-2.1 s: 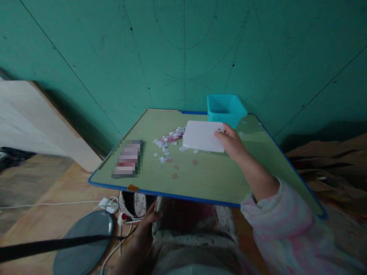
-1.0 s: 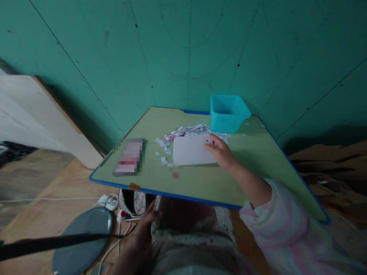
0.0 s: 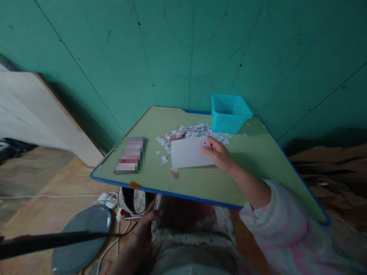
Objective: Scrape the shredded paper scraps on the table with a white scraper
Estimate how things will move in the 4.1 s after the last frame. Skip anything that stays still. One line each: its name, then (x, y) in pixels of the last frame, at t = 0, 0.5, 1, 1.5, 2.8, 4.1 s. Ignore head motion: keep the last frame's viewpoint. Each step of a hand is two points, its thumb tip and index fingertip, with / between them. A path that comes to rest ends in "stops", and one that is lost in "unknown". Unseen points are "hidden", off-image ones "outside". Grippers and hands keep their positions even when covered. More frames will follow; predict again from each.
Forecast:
white plastic scraper: (192, 153) (199, 145) (189, 146) (191, 147) (177, 154) (201, 140)
right hand: (201, 148)/(202, 148) (209, 142)/(212, 143) (200, 146)/(202, 147) (201, 145)/(202, 145) (190, 154)/(193, 155) (215, 142)/(214, 136)

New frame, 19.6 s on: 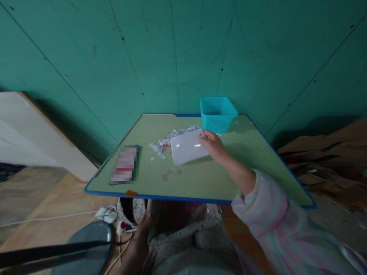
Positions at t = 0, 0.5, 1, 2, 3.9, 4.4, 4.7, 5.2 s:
white plastic scraper: (189, 146) (184, 156) (175, 159) (186, 155) (194, 170) (194, 157) (193, 163) (190, 164)
right hand: (199, 140)/(198, 140) (194, 147)/(193, 148) (189, 152)/(187, 152) (197, 149)/(196, 147) (204, 159)/(203, 157) (205, 153)/(205, 150) (203, 156)/(203, 154) (201, 160)/(200, 155)

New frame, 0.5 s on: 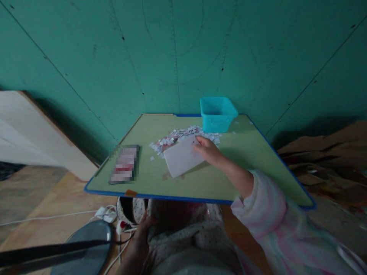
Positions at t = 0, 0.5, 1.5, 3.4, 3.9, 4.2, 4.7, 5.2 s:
white plastic scraper: (183, 156) (175, 159) (186, 155) (193, 170) (194, 157) (193, 163) (190, 164) (188, 164)
speckled fabric bin with dark red interior: hidden (184, 218) (186, 221) hidden hidden hidden (191, 219) (192, 220)
right hand: (194, 147)/(193, 148) (189, 152)/(187, 152) (197, 149)/(196, 147) (204, 159)/(203, 157) (205, 153)/(205, 150) (203, 156)/(203, 154) (201, 160)/(200, 155) (199, 162)/(199, 157)

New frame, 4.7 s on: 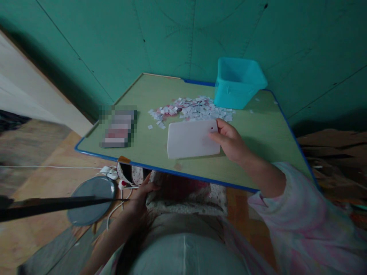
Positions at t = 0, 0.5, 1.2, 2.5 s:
white plastic scraper: (193, 138) (191, 138) (185, 149) (183, 155)
right hand: (208, 136)/(207, 130) (205, 138)/(205, 132) (200, 147)/(203, 143) (200, 155)/(202, 149)

